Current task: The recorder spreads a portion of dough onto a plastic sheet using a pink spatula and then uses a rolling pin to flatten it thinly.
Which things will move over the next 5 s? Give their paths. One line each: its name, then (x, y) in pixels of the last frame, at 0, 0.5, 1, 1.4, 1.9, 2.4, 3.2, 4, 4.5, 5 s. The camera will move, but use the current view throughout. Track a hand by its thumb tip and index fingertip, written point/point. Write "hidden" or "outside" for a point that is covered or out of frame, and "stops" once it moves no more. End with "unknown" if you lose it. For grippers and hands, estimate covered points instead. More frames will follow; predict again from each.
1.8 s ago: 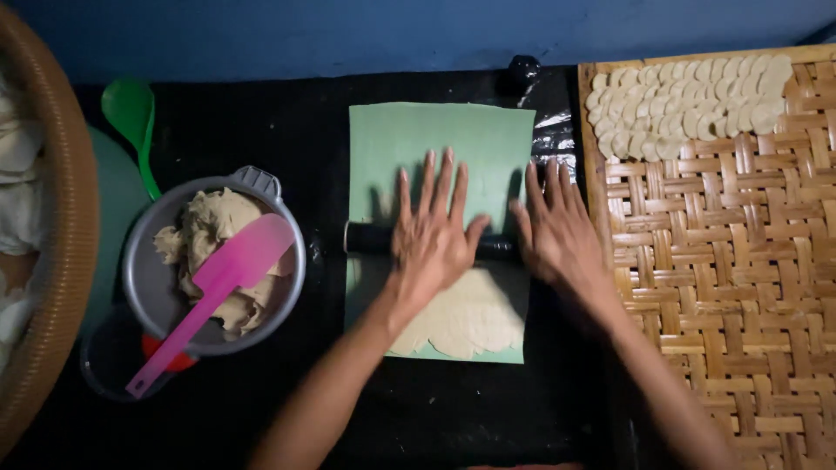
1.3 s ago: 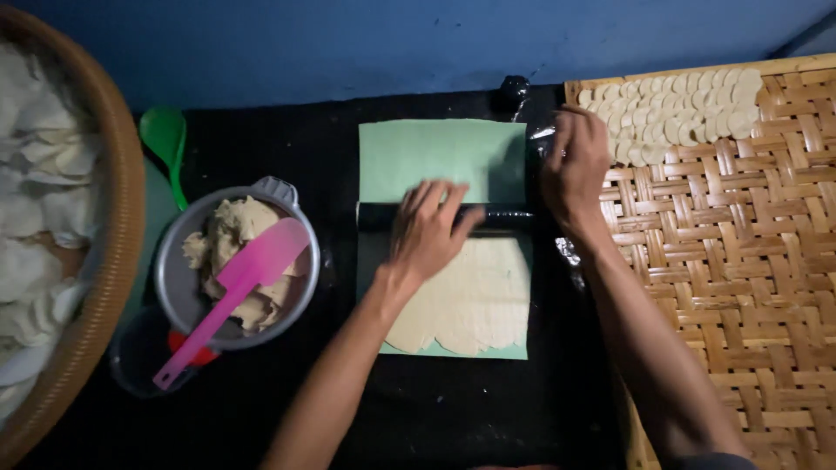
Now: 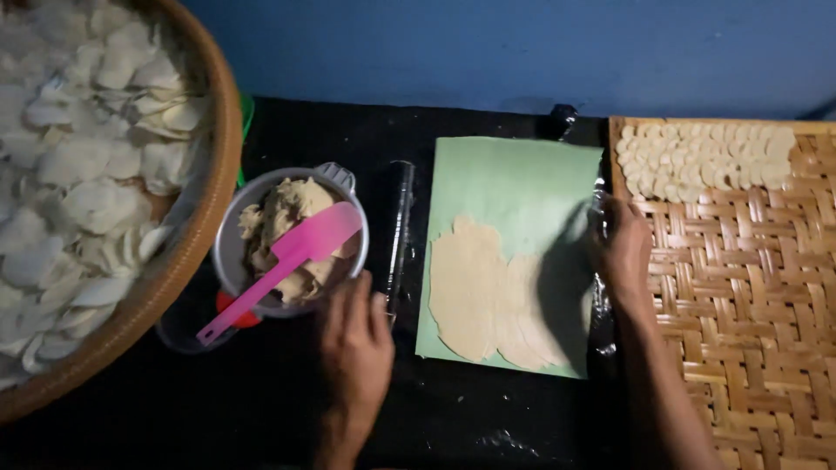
pink spatula: (287, 264) (269, 259) (287, 274) (306, 260) (313, 259) (299, 276) (478, 272) (493, 282) (491, 274) (315, 242)
left hand: (383, 299)/(366, 274) (260, 283)/(257, 266) (279, 286)/(271, 299) (298, 266)/(291, 288) (312, 249)/(307, 278) (294, 262)/(281, 296) (471, 286)/(469, 281) (483, 294)/(497, 264) (483, 293)/(498, 262) (340, 276)/(325, 227)
right hand: (594, 215)/(605, 201) (366, 267)/(372, 240) (346, 259)/(363, 216) (344, 259)/(361, 213) (346, 256)/(366, 211) (344, 268)/(362, 213) (582, 196)/(603, 159) (576, 198)/(596, 183) (581, 200)/(599, 183) (575, 196)/(593, 176)

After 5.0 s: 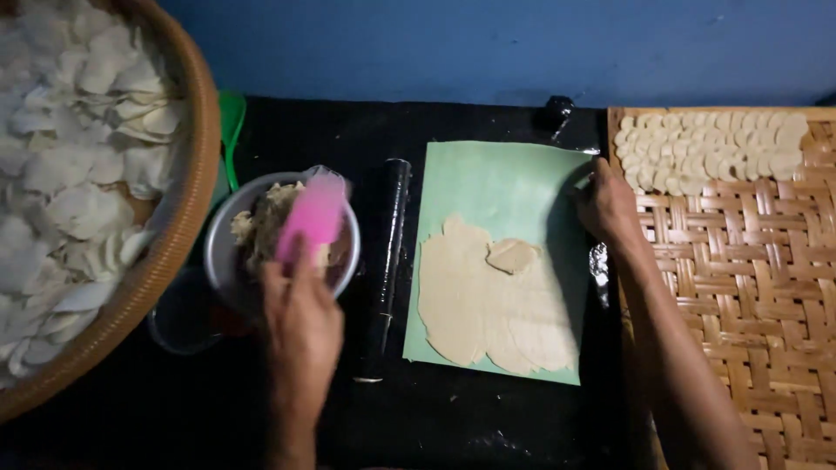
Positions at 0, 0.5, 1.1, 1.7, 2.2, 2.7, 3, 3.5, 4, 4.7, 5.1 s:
black rolling pin: (384, 269) (392, 267) (481, 286) (491, 287) (485, 257) (497, 312) (494, 296) (498, 328) (496, 290) (496, 319) (496, 282)
green plastic sheet: (500, 258) (493, 272) (481, 286) stops
left hand: (324, 281)/(306, 232) (407, 299)/(375, 271) (441, 306)/(452, 265) (488, 283)/(468, 234) (479, 268)/(469, 233) (479, 326)/(479, 285) (493, 274)/(471, 230) (490, 329)/(472, 283) (493, 232)/(463, 189) (471, 319)/(466, 280) (491, 239)/(466, 198)
right hand: (572, 191)/(592, 171) (569, 207)/(581, 191) (603, 208)/(607, 184) (533, 263)/(539, 224) (554, 179)/(574, 155) (542, 299)/(553, 257) (538, 259)/(548, 218) (541, 324)/(562, 276) (528, 225)/(550, 182) (528, 321)/(543, 278) (522, 239)/(535, 199)

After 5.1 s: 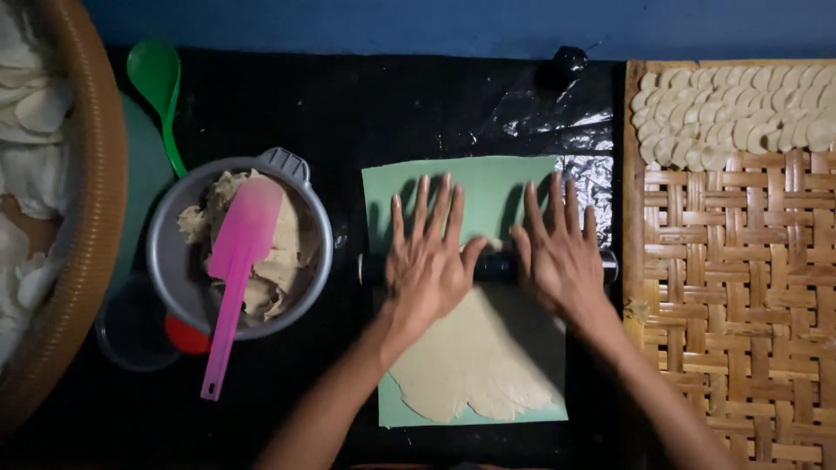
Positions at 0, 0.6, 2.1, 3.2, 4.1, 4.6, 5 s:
black rolling pin: (486, 268) (482, 267) (481, 189) (483, 167) (484, 217) (487, 272) (489, 285)
left hand: (481, 236)/(453, 184) (473, 276)/(462, 235) (467, 208)/(462, 164) (473, 123)/(433, 79) (485, 232)/(458, 192) (477, 287)/(452, 235) (477, 274)/(452, 226)
right hand: (517, 230)/(534, 182) (524, 232)/(551, 188) (579, 92)/(566, 89) (529, 118)/(548, 113) (532, 164)/(561, 155) (540, 288)/(566, 240) (543, 267)/(567, 227)

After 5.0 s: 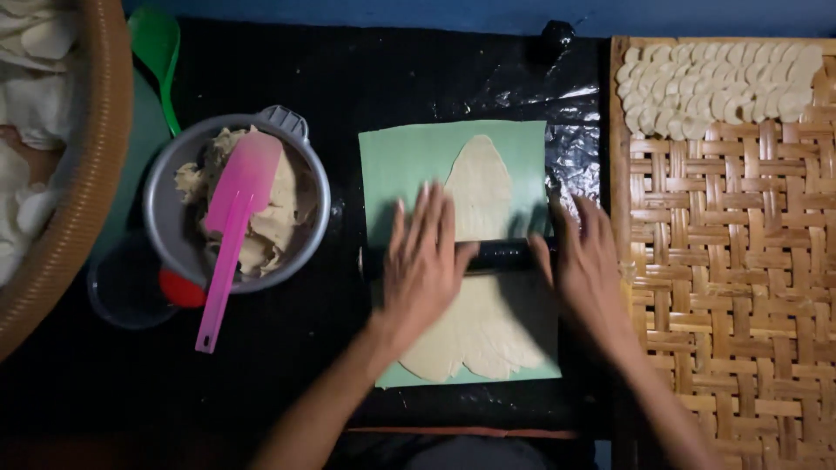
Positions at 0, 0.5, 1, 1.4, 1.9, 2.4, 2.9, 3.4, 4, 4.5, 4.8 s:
black rolling pin: (483, 256) (487, 281) (485, 281) (465, 250) (471, 251) (471, 251) (471, 251) (471, 251) (472, 255) (490, 279) (490, 280)
pink spatula: (236, 225) (236, 225) (236, 225) (236, 225) (219, 221) (241, 240) (274, 222) (285, 224) (410, 224) (474, 224) (466, 232)
left hand: (472, 242)/(448, 196) (478, 292)/(453, 242) (447, 298)/(455, 263) (335, 248)/(312, 226) (204, 263)/(191, 241) (223, 254)/(222, 260) (267, 236)/(261, 231) (270, 230)/(277, 249) (397, 233)/(394, 220) (465, 240)/(490, 205) (449, 254)/(487, 214)
right hand: (536, 236)/(559, 196) (540, 289)/(564, 242) (537, 291)/(549, 253) (468, 252)/(475, 209) (320, 197)/(330, 192) (305, 227)/(314, 174) (304, 230)/(322, 178) (305, 229)/(325, 176) (500, 250)/(522, 210) (530, 305)/(537, 282) (531, 303)/(539, 280)

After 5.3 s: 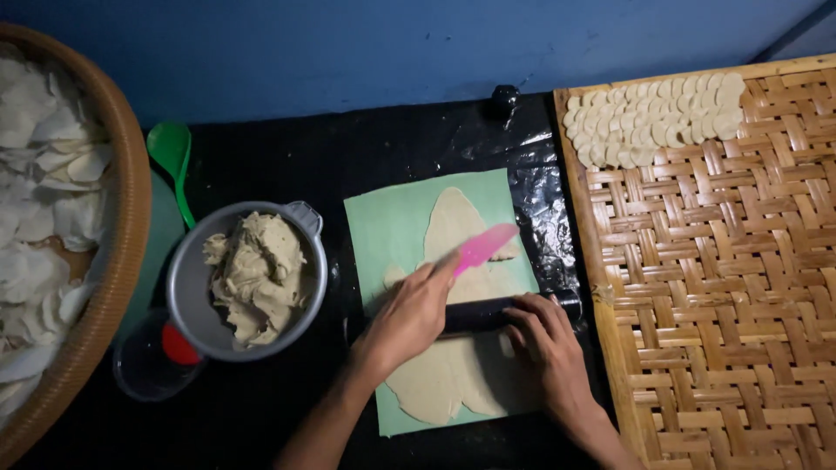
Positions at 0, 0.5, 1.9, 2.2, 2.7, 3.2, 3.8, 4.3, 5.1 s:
black rolling pin: (468, 317) (465, 318) (453, 328) (452, 331) (455, 261) (450, 284) (455, 300) (452, 276) (450, 265)
pink spatula: (451, 268) (455, 267) (231, 309) stops
left hand: (444, 288)/(455, 257) (463, 279)/(471, 250) (425, 352)/(419, 309) (424, 353)/(425, 311) (445, 281)/(449, 242) (417, 321)/(444, 280) (470, 315)/(455, 272) (472, 259)/(447, 213) (466, 270)/(440, 224)
right hand: (510, 333)/(510, 309) (509, 332)/(509, 310) (524, 289)/(539, 290) (526, 317)/(531, 302) (527, 231)/(542, 241) (520, 294)/(538, 250) (517, 309)/(530, 267) (503, 253)/(521, 212) (498, 260)/(512, 220)

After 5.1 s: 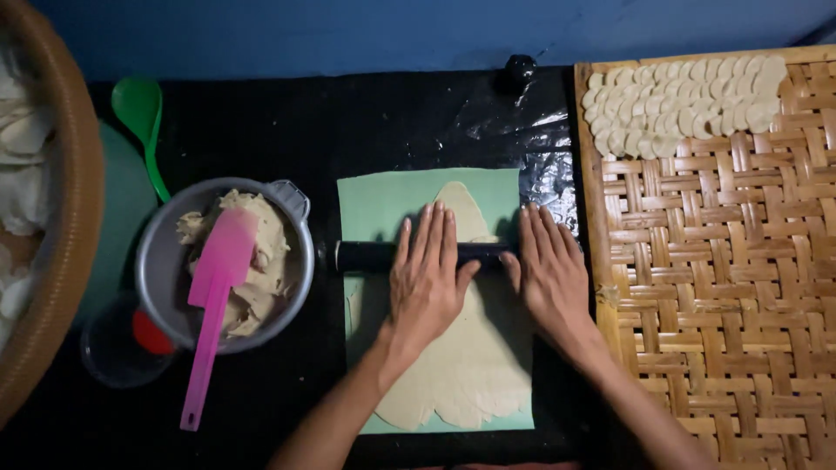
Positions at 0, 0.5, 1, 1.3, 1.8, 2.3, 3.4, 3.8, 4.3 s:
black rolling pin: (457, 257) (457, 221) (459, 263) (455, 233) (456, 185) (467, 185) (463, 221) (471, 235) (467, 253)
left hand: (474, 262)/(448, 212) (477, 168)/(440, 118) (453, 279)/(458, 254) (462, 238)/(445, 193) (472, 141)/(443, 88) (468, 200)/(465, 159) (478, 225)/(455, 174) (488, 216)/(460, 168) (480, 244)/(456, 193)
right hand: (509, 252)/(526, 210) (503, 161)/(506, 129) (517, 251)/(529, 215) (511, 239)/(522, 197) (504, 142)/(522, 106) (559, 102)/(557, 113) (515, 206)/(543, 166) (527, 199)/(553, 164) (523, 238)/(550, 198)

